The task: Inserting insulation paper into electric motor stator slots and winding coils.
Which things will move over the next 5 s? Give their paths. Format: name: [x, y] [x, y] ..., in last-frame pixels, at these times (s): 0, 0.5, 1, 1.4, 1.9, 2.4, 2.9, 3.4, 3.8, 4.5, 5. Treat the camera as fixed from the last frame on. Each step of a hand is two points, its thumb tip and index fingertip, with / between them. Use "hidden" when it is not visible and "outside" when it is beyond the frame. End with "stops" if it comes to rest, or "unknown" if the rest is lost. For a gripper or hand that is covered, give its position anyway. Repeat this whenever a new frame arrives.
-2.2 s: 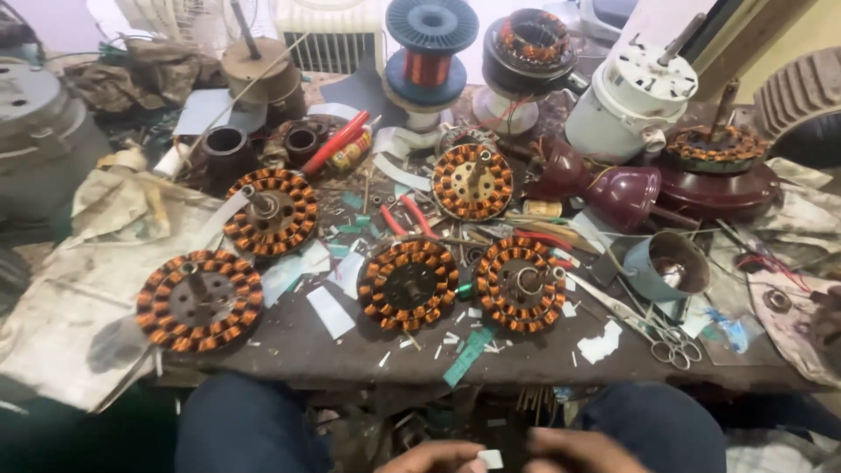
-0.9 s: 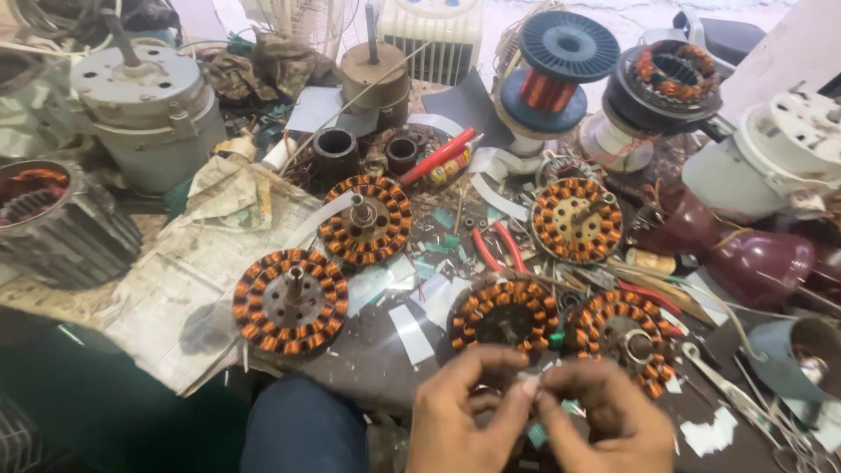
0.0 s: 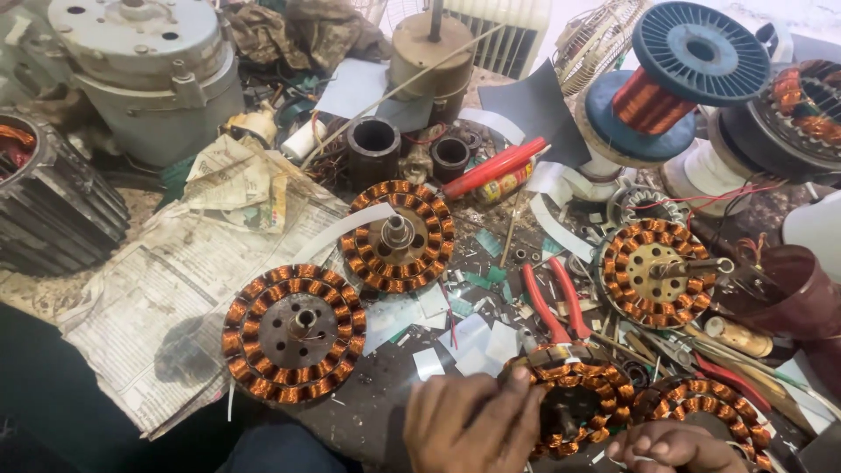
copper-wound motor stator with shaft: [572, 405] [561, 420] outside outside outside outside outside outside outside outside outside
small white insulation paper piece: [640, 459] [715, 447] outside outside outside outside outside outside hidden hidden hidden
left hand: [531, 401]/[511, 379] [552, 421]/[485, 371] outside/[590, 470] outside outside/[554, 470] outside/[564, 457] outside outside/[533, 466] outside outside outside/[572, 457]
right hand: [668, 459]/[649, 446] [720, 451]/[717, 423] outside outside outside outside outside outside outside outside outside

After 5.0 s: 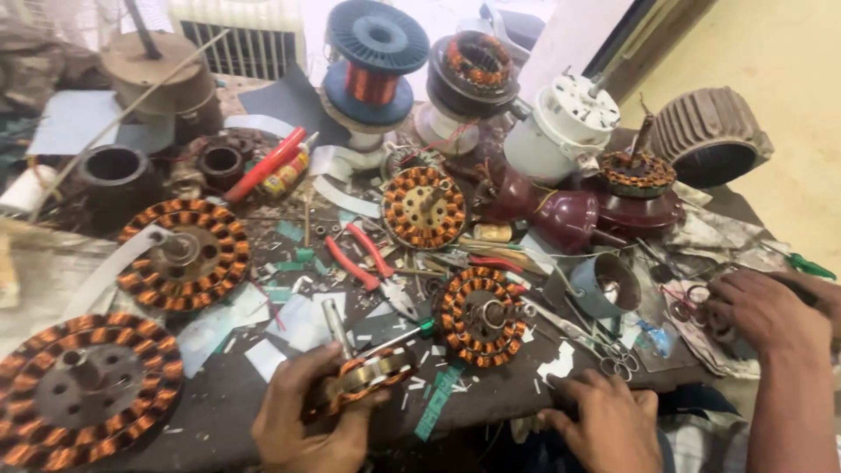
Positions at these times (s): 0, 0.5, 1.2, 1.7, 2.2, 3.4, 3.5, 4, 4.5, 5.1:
copper-wound motor stator with shaft: [365, 378] [354, 400] [313, 399] [313, 399] [313, 399] [361, 395] [360, 395] [372, 398] [374, 400] [360, 390]
small white insulation paper piece: hidden hidden [296, 348] [319, 349] [291, 338] [397, 402] [397, 403] [396, 410] [394, 409] [386, 403]
left hand: [368, 385]/[336, 345] [376, 415]/[320, 347] [291, 354]/[290, 341] [298, 366]/[294, 356] [287, 350]/[287, 338] [361, 406]/[353, 373] [358, 408]/[351, 374] [363, 416]/[361, 382] [363, 416]/[364, 381] [366, 405]/[366, 365]
right hand: [546, 416]/[558, 380] [437, 330]/[440, 314] [313, 349]/[307, 336] [334, 346]/[328, 337] [309, 343]/[303, 324] [408, 408]/[419, 387] [404, 410]/[416, 389] [408, 418]/[417, 405] [404, 415]/[410, 402] [402, 407]/[408, 398]

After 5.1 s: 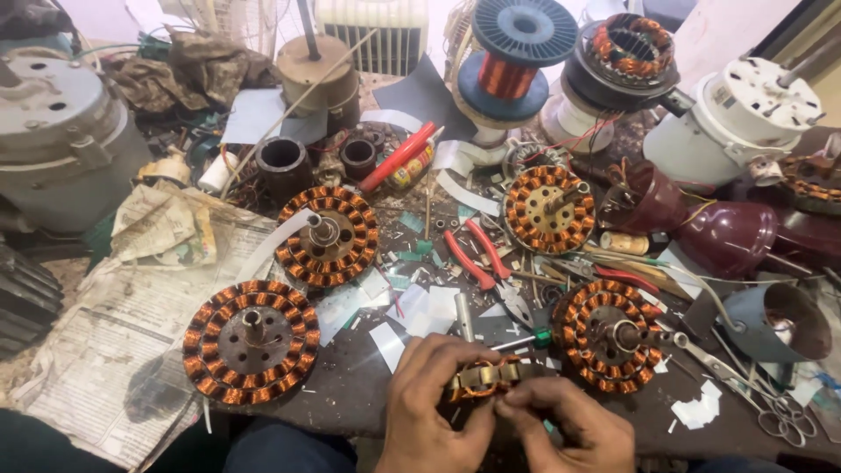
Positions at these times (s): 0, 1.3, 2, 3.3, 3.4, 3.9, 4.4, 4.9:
copper-wound motor stator with shaft: [484, 378] [499, 386] [491, 380] [506, 407] [502, 408] [484, 407] [557, 348] [537, 371]
small white insulation paper piece: [501, 395] [537, 422] [513, 399] [502, 426] [499, 426] hidden hidden hidden
left hand: [487, 395]/[493, 355] [509, 390]/[482, 367] [474, 388]/[475, 363] [481, 392]/[473, 382] [478, 400]/[478, 382] [489, 421]/[487, 375] [591, 393]/[573, 297] [568, 351]/[553, 265]
right hand: [517, 403]/[525, 396] [576, 442]/[552, 421] [529, 434]/[518, 406] [544, 436]/[535, 420] [539, 439]/[528, 420] [699, 423]/[708, 411] [698, 439]/[694, 406] [729, 342]/[726, 315]

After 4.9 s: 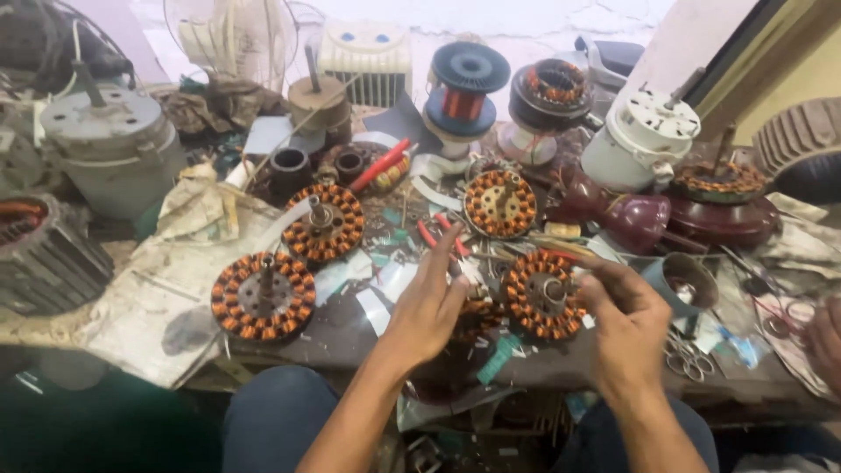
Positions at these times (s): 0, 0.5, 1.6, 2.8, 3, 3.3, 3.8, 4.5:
copper-wound motor stator with shaft: [478, 315] [478, 315] [478, 315] [454, 315] [453, 312] [453, 315] stops
small white insulation paper piece: [580, 273] [453, 262] [444, 254] [481, 253] [493, 257] [485, 317] [471, 329] [460, 326]
left hand: [460, 277]/[450, 223] [446, 267]/[438, 247] [433, 253]/[433, 248] [471, 315]/[449, 285] [463, 312]/[445, 288] [458, 313]/[444, 295] [463, 304]/[447, 295] [439, 323]/[440, 301]
right hand: [577, 282]/[575, 264] [465, 266]/[466, 255] [455, 273]/[458, 259] [478, 254]/[483, 239] [501, 259]/[504, 247] [500, 322]/[502, 311] [497, 338]/[490, 323] [468, 338]/[473, 325]

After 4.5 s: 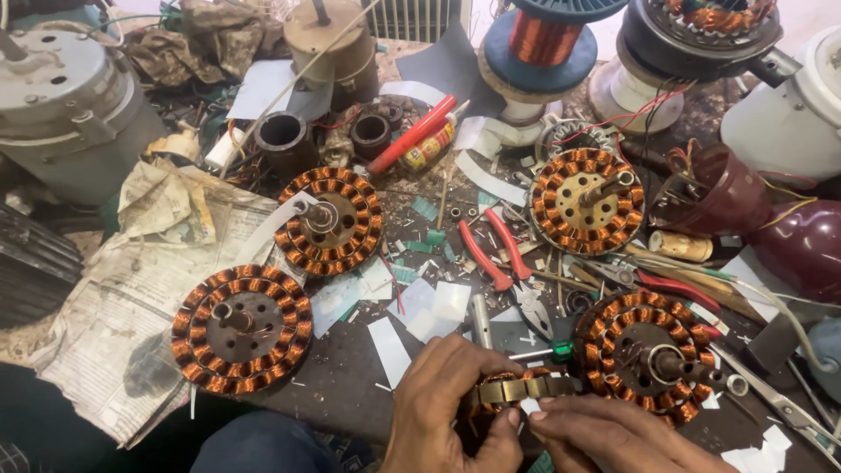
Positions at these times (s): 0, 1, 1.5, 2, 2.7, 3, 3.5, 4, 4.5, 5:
copper-wound motor stator with shaft: [518, 392] [527, 416] [536, 407] [531, 409] [513, 402] [515, 393] [512, 411] [488, 404] stops
small white insulation paper piece: [531, 407] [537, 431] [533, 425] [528, 418] hidden hidden hidden hidden hidden hidden
left hand: [499, 418]/[504, 377] [534, 406]/[513, 385] [532, 406]/[522, 399] [528, 412]/[513, 398] [513, 408]/[509, 324] [520, 419]/[520, 318] [547, 446]/[521, 335] [473, 333]/[471, 313] [462, 328]/[463, 316] [469, 343]/[470, 326]
right hand: [544, 427]/[553, 414] [569, 437]/[568, 400] [583, 433]/[575, 412] [556, 439]/[548, 400] [840, 471]/[831, 439] outside [656, 339]/[648, 311] [503, 322]/[503, 300] [497, 328]/[489, 306] [502, 343]/[504, 326]

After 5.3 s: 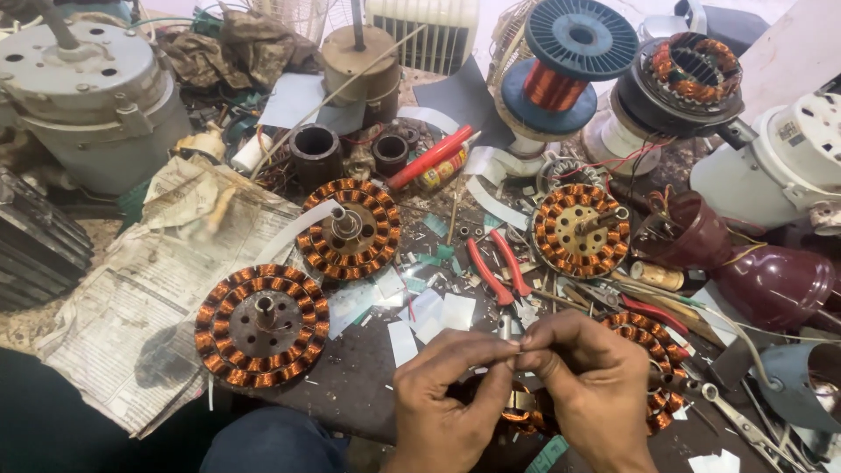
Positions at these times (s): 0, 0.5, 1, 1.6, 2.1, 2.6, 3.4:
copper-wound motor stator with shaft: [522, 405] [522, 405] [522, 405] [531, 402] [539, 413] stops
small white insulation paper piece: [515, 344] [512, 340] [519, 349] [608, 390] [551, 456] [546, 448] [539, 425]
left hand: [506, 362]/[509, 345] [497, 346]/[495, 331] [505, 368]/[513, 348] [550, 421]/[524, 385] [550, 421]/[516, 391] [543, 419]/[522, 390] [533, 421]/[519, 396]
right hand: [526, 352]/[530, 344] [523, 356]/[532, 345] [532, 353]/[534, 341] [630, 400]/[639, 383] outside/[574, 461] outside/[561, 458] [551, 471]/[545, 438]

